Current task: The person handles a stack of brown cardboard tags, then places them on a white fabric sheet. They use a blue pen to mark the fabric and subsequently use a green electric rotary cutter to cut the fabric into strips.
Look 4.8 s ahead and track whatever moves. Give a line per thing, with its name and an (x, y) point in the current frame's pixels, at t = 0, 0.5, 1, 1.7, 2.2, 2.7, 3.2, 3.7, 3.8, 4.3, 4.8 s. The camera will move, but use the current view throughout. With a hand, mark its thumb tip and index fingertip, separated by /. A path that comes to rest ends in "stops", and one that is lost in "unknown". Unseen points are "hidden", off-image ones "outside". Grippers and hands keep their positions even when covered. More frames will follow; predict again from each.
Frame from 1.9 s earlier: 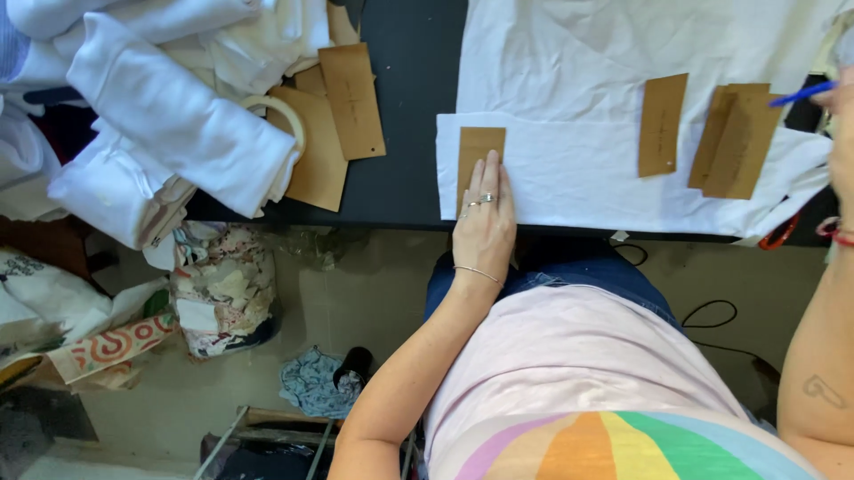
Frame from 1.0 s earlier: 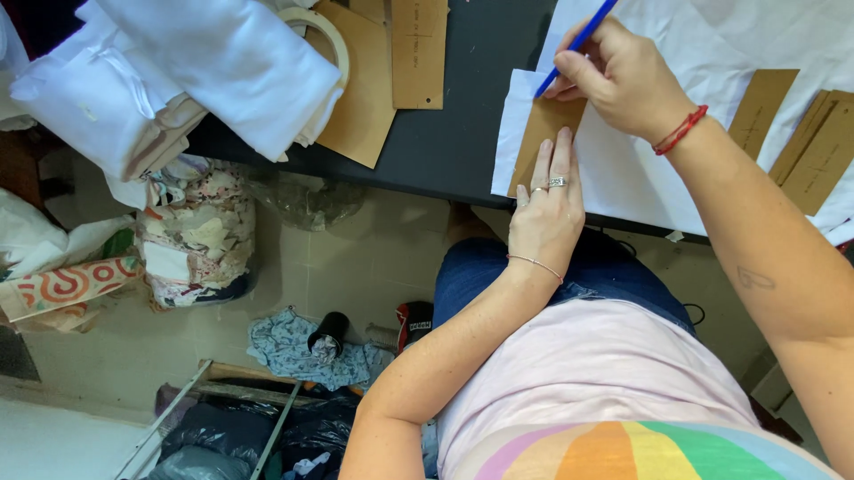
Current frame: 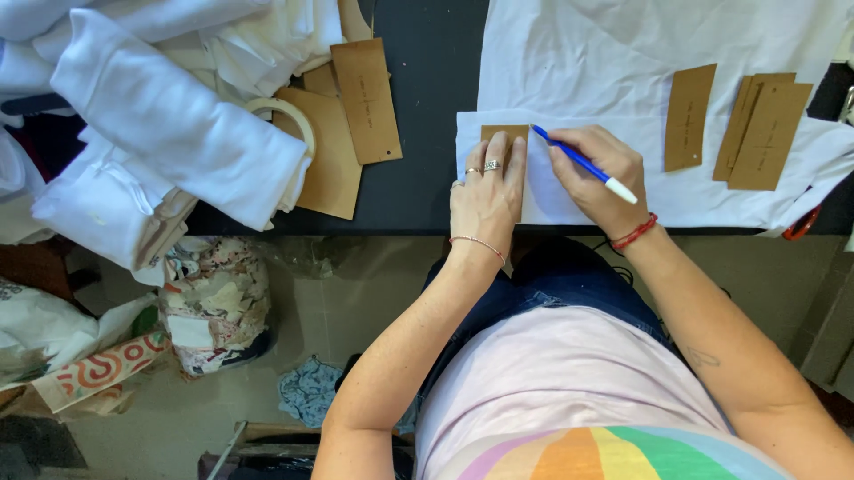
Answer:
blue pen with white cap: (584, 164) (604, 208) (629, 168) (617, 166) (680, 156) (631, 114) (661, 156) (642, 281) (705, 267) (845, 127) outside
brown cardboard tag: (503, 168) (507, 167) (572, 175) (559, 172) (559, 171) (562, 172) (559, 171) (562, 170) (562, 172) (557, 163) (557, 163)
brown cardboard tag: (689, 117) (689, 117) (689, 117) (689, 117) (689, 117) (689, 117) (689, 117) (689, 117) (689, 117) (689, 117) (713, 109)
brown cardboard tag: (770, 136) (770, 136) (770, 136) (770, 136) (770, 136) (770, 136) (770, 136) (770, 136) (770, 136) (787, 132) outside
left hand: (502, 177)/(519, 140) (499, 204)/(505, 150) (503, 211)/(511, 165) (521, 185)/(538, 176) (525, 182)/(545, 178) (552, 174)/(574, 148) (559, 167)/(580, 133) (551, 174)/(577, 130) (550, 174)/(578, 132) (594, 195)/(623, 168) (711, 160)/(717, 129)
right hand: (551, 145)/(546, 136) (573, 195)/(554, 200) (589, 182)/(598, 179) (573, 180)/(587, 170) (658, 146)/(639, 148) (583, 114)/(587, 112) (625, 134)/(635, 128) (615, 264)/(611, 256) (661, 243)/(668, 238) (762, 155)/(848, 132) outside

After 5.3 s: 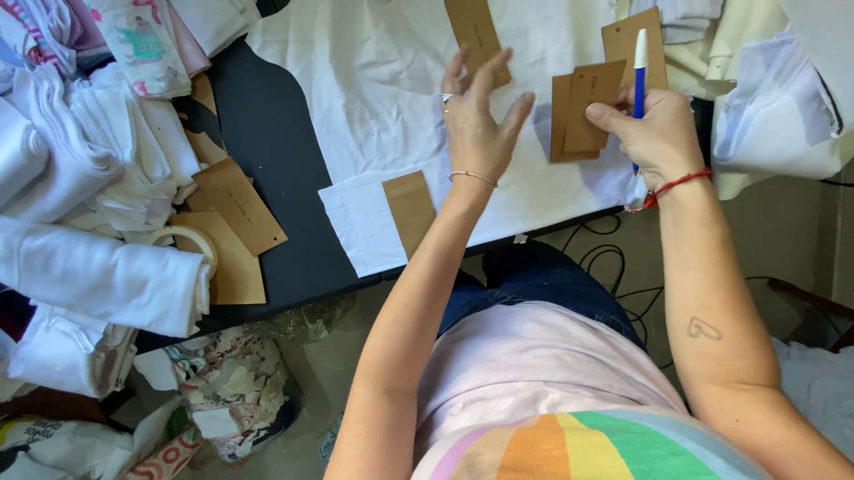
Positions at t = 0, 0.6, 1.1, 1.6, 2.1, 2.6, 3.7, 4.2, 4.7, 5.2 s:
blue pen with white cap: (639, 88) (498, 164) (455, 200) (451, 203) (469, 162) (478, 161) (495, 207) (543, 197) (527, 199) (577, 175)
brown cardboard tag: (592, 107) (619, 76) stops
brown cardboard tag: (563, 125) (477, 180) (446, 211) (448, 211) (446, 210) (450, 206) (456, 207) (506, 194) (494, 196) (496, 194)
left hand: (529, 96)/(508, 54) (469, 191)/(457, 177) (402, 230)/(416, 222) (427, 229)/(434, 225) (432, 218)/(444, 202) (451, 232)/(449, 195) (462, 250)/(448, 185) (434, 223)/(441, 209) (485, 224)/(487, 195) (486, 222)/(491, 191)
right hand: (589, 113)/(602, 108) (485, 181)/(500, 167) (459, 210)/(467, 193) (461, 212)/(466, 190) (457, 157)/(459, 150) (464, 159)/(468, 152) (476, 227)/(475, 211) (525, 211)/(531, 192) (512, 212)/(515, 193) (570, 154)/(551, 157)

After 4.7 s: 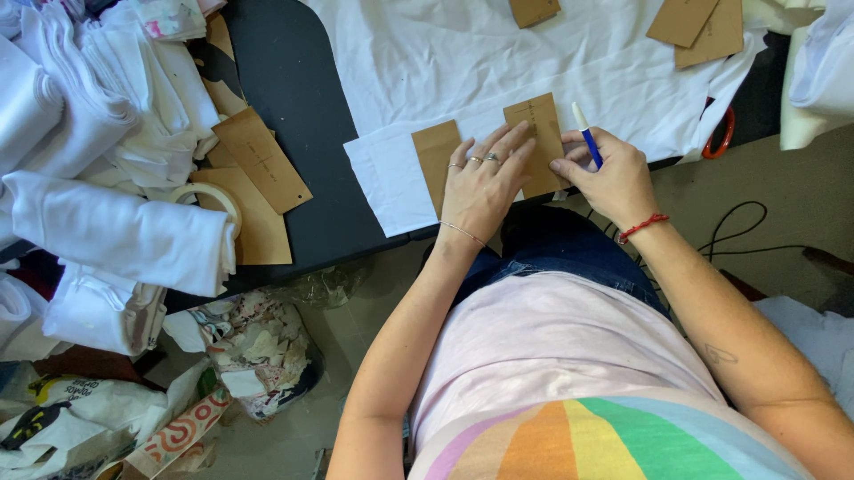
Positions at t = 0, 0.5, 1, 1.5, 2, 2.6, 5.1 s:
blue pen with white cap: (588, 139) (657, 108) (577, 86) (612, 124) (634, 241) (649, 46) (649, 46)
brown cardboard tag: (439, 165) (439, 165) (439, 165) (439, 165) (439, 165) (512, 66) (469, 56)
brown cardboard tag: (536, 145) (537, 145) (536, 150) (535, 149) (536, 148) (537, 86) outside
left hand: (526, 176)/(532, 142) (527, 175)/(535, 139) (540, 180)/(531, 149) (540, 184)/(544, 119) (547, 191)/(546, 118) (509, 102)/(526, 64) outside
right hand: (557, 163)/(561, 142) (637, 89)/(610, 95) (533, 89)/(542, 87) (584, 105)/(584, 97) (615, 226)/(610, 213) (737, 135)/(753, 100) outside

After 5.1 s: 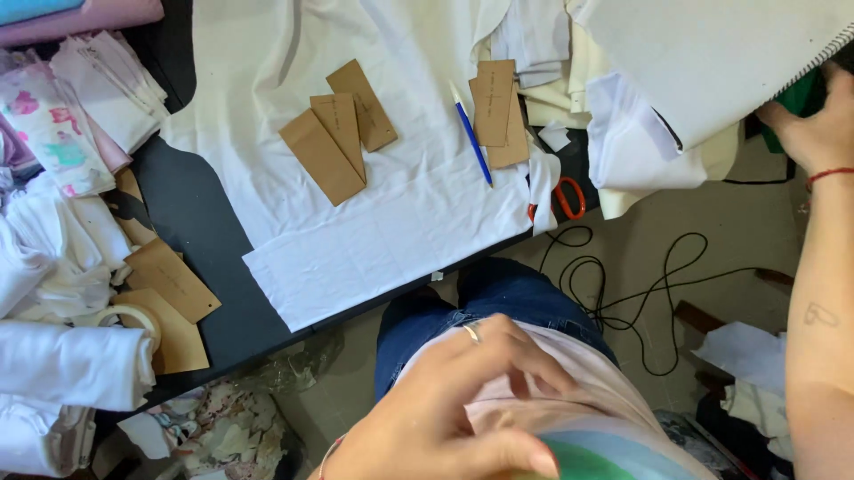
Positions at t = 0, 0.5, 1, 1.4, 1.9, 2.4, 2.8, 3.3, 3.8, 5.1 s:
green electric rotary cutter: (798, 104) (840, 122) (679, 356) (375, 407) (305, 398) (293, 390) (260, 363) (238, 331) (351, 404) (311, 356)
narrow white fabric scrap: hidden hidden hidden hidden hidden hidden hidden (227, 300) (232, 288) (226, 269)
left hand: (538, 452)/(566, 396) (555, 351)/(552, 315) (330, 331)/(314, 337) (254, 345)/(242, 344) (226, 349)/(221, 354) (222, 350)/(218, 354) (220, 352)/(215, 357) (202, 358)/(196, 361) (215, 331)/(218, 332) (256, 337)/(261, 337)
right hand: (764, 101)/(830, 54) (800, 140)/(853, 105) (703, 315)/(682, 294) (360, 421)/(374, 392) (281, 413)/(319, 380) (268, 398)/(306, 370) (233, 372)/(272, 346) (206, 354)/(254, 317) (333, 419)/(358, 390) (287, 362)/(318, 337)

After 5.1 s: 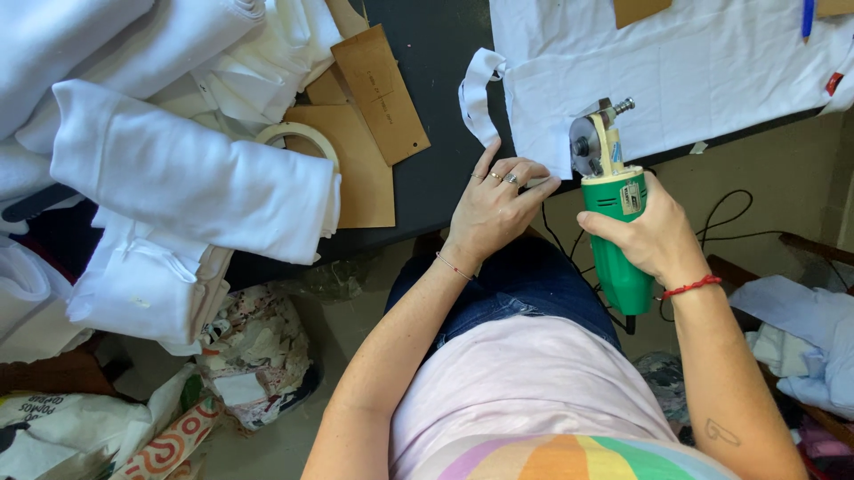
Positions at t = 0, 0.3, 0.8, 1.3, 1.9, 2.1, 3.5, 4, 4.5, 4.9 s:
green electric rotary cutter: (614, 213) (609, 173) (611, 177) (669, 253) (670, 229) (669, 214) (723, 260) (736, 229) (730, 212) (733, 175)
left hand: (536, 182)/(556, 180) (538, 184)/(554, 179) (524, 142)/(537, 122) (590, 170)/(609, 154) (588, 177)/(611, 168) (590, 176)/(610, 168) (603, 166)/(621, 164) (653, 159)/(677, 150) stops
right hand: (584, 217)/(610, 194) (578, 184)/(601, 160) (583, 197)/(605, 167) (644, 264)/(669, 238) (646, 237)/(668, 214) (644, 224)/(667, 201) (695, 269)/(710, 245) (714, 241)/(732, 221) (707, 221)/(725, 199) (704, 186)/(722, 163)

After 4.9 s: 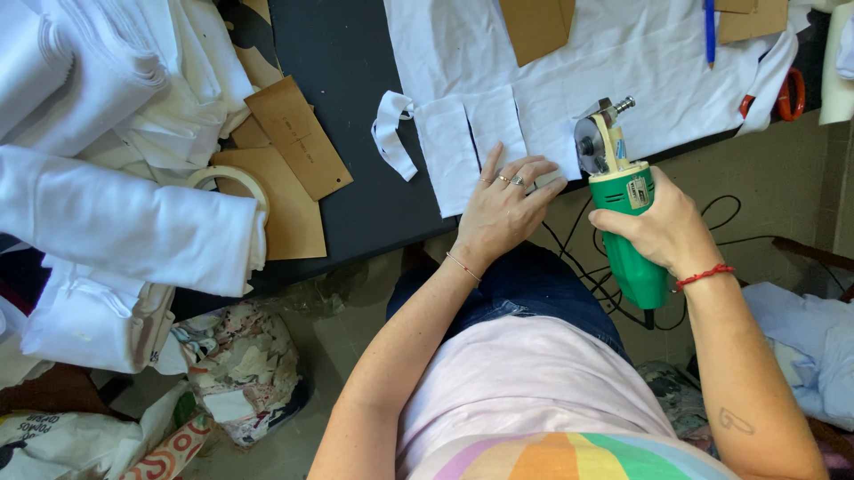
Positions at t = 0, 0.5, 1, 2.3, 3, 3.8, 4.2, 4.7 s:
green electric rotary cutter: (623, 204) (610, 142) (679, 254) (680, 190) (686, 107) (683, 27) (658, 31) (620, 41)
left hand: (546, 189)/(560, 183) (540, 191)/(560, 184) (547, 185)/(560, 178) (590, 179)/(611, 167) (594, 165)/(594, 169) (583, 169)/(583, 173) stops
right hand: (595, 215)/(618, 191) (580, 158)/(602, 138) (652, 269)/(668, 243) (654, 203)/(675, 179) (667, 138)/(675, 96) (715, 63)/(677, 17) (688, 63)/(649, 22) (652, 71)/(614, 28)

